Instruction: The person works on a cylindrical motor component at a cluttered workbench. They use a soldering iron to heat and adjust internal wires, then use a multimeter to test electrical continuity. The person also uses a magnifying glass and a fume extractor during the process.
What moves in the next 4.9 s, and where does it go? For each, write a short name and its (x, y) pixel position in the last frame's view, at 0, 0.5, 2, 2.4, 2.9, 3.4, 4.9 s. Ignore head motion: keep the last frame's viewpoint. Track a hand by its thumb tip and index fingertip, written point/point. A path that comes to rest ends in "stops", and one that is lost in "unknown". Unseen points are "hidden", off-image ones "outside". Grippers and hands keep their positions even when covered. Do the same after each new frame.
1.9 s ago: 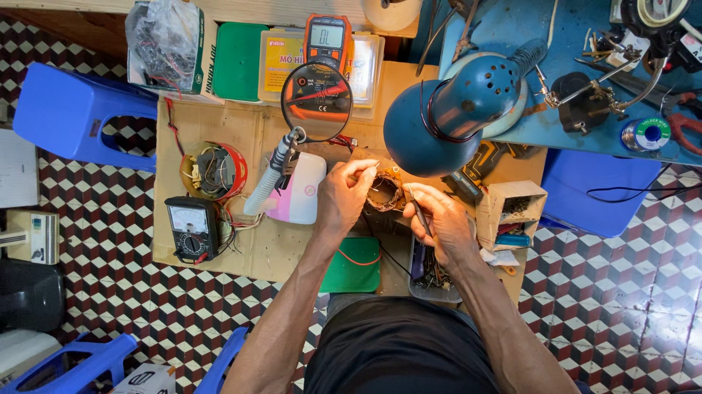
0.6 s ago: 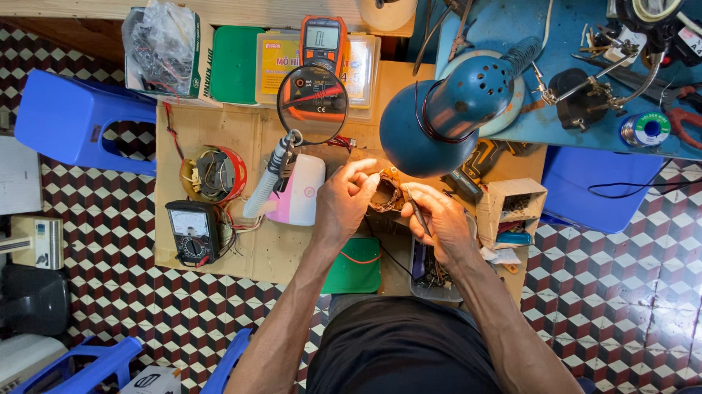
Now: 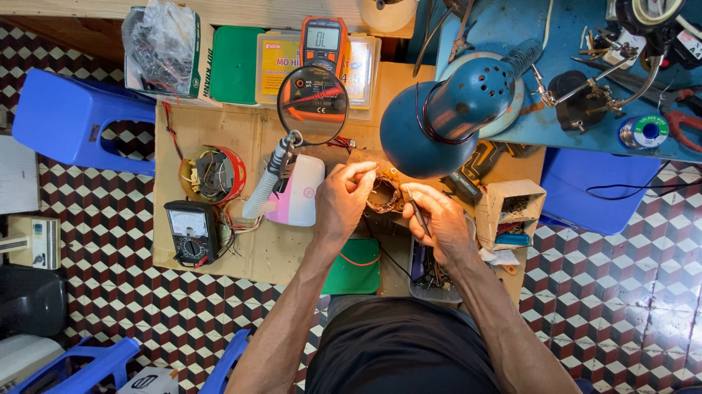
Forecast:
black multimeter probe: (420, 218) (420, 218) (419, 219) (417, 213) (418, 215) (420, 216) (433, 231)
left hand: (371, 174)/(372, 165) (373, 178)/(373, 164) (371, 175)/(372, 164) (366, 173)/(368, 161) (364, 170)/(368, 161) (362, 172)/(369, 164) (341, 178)/(350, 166)
right hand: (419, 193)/(404, 187) (418, 193)/(403, 187) (420, 195)/(404, 188) (418, 191)/(402, 185) (417, 190)/(402, 184) (417, 190)/(402, 185) (439, 209)/(422, 203)

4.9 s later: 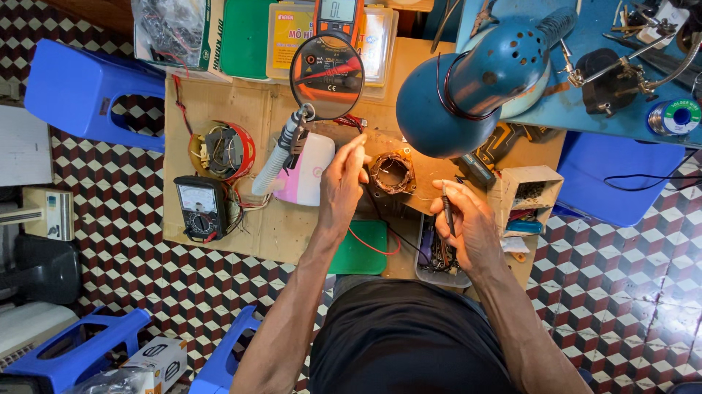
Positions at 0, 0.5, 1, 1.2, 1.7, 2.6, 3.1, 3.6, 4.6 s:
copper-wound motor stator: (392, 173) (392, 173) (392, 173) (385, 168) (417, 176) (433, 173) (428, 175) (431, 180) (423, 178)
black multimeter probe: (449, 213) (444, 228) hidden hidden hidden hidden hidden hidden hidden
left hand: (355, 155)/(364, 144) (366, 213)/(359, 195) (395, 197)/(389, 185) (391, 193)/(386, 181) (402, 192)/(408, 180) (413, 163)/(421, 164) (413, 165)/(417, 167) (421, 175)/(424, 173) (413, 172)/(420, 174)
right hand: (456, 190)/(438, 184) (439, 215)/(432, 210) (420, 234)/(418, 236) (423, 220)/(414, 222) (441, 175)/(421, 165) (453, 165)/(448, 141) (451, 166)/(433, 154) (453, 165)/(426, 156) (443, 170)/(432, 153)

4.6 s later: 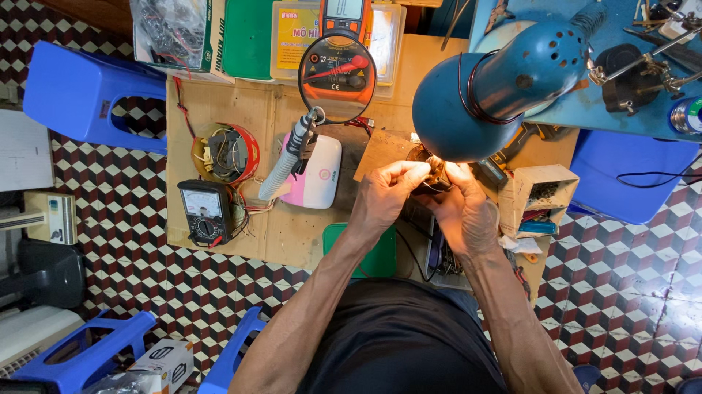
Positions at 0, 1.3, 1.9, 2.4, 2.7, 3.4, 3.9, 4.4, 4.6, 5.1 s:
copper-wound motor stator: (432, 175) (433, 175) (434, 175) (435, 177) (438, 177) (433, 181) (433, 189) (409, 196) (417, 199) (563, 218)
left hand: (422, 170)/(430, 172) (413, 194)/(418, 180) (413, 172)/(422, 170) (411, 174)/(421, 167) (413, 181)/(427, 166) (383, 169)/(394, 159) (436, 237)/(408, 161) (419, 219)/(396, 171) (423, 229)/(402, 177) (563, 241)/(551, 186)
right hand: (454, 168)/(441, 151) (425, 203)/(449, 151) (427, 195)/(446, 146) (427, 197)/(445, 146) (432, 196)/(450, 142) (465, 184)/(443, 155) (470, 182)/(431, 168) (466, 197)/(444, 185) (494, 212)/(486, 192) (544, 244)/(629, 191)

